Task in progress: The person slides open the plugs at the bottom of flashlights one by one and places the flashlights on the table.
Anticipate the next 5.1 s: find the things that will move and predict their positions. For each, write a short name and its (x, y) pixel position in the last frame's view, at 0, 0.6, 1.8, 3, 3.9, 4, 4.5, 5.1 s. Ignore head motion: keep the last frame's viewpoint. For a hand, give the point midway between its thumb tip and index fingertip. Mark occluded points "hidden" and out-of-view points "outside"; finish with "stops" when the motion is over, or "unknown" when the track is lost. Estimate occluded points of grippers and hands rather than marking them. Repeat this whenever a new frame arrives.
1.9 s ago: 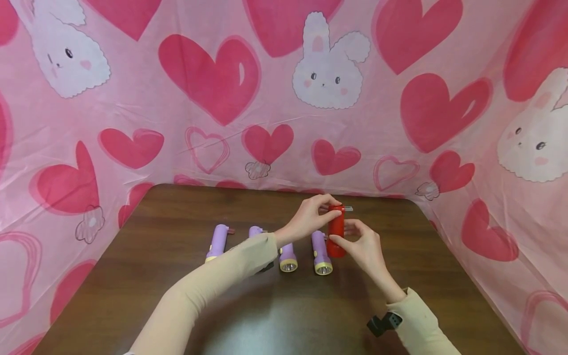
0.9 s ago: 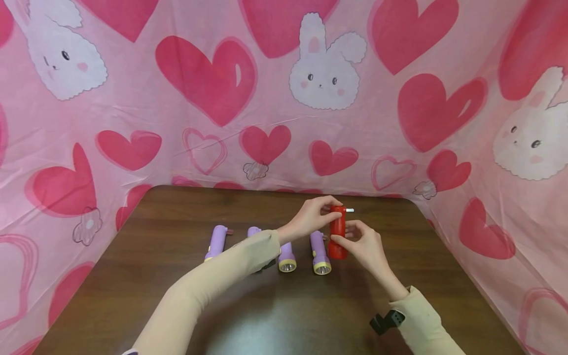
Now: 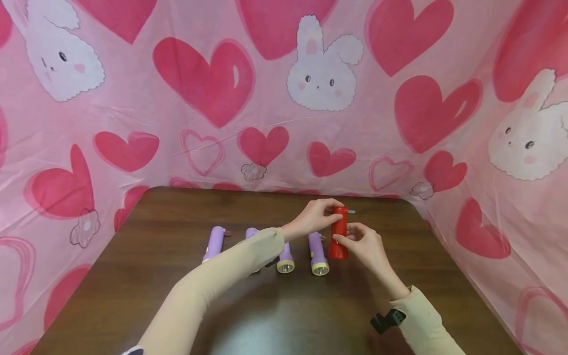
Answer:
red flashlight: (339, 234) (343, 235) (347, 242) (347, 248) (349, 253) stops
left hand: (345, 213) (349, 216) (352, 224) (350, 234) (350, 241) stops
right hand: (341, 233) (344, 236) (349, 243) (349, 249) (350, 254) stops

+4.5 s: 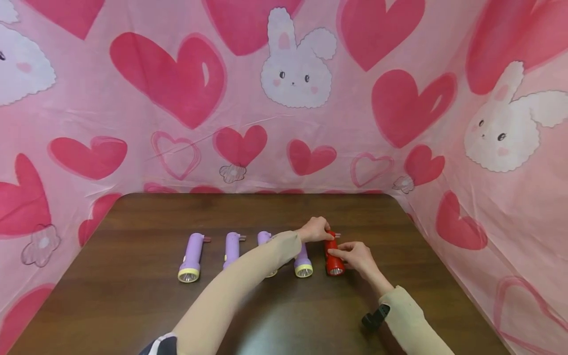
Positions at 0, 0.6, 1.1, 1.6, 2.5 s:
left hand: (333, 240) (332, 242) (333, 243) (332, 236) (301, 220)

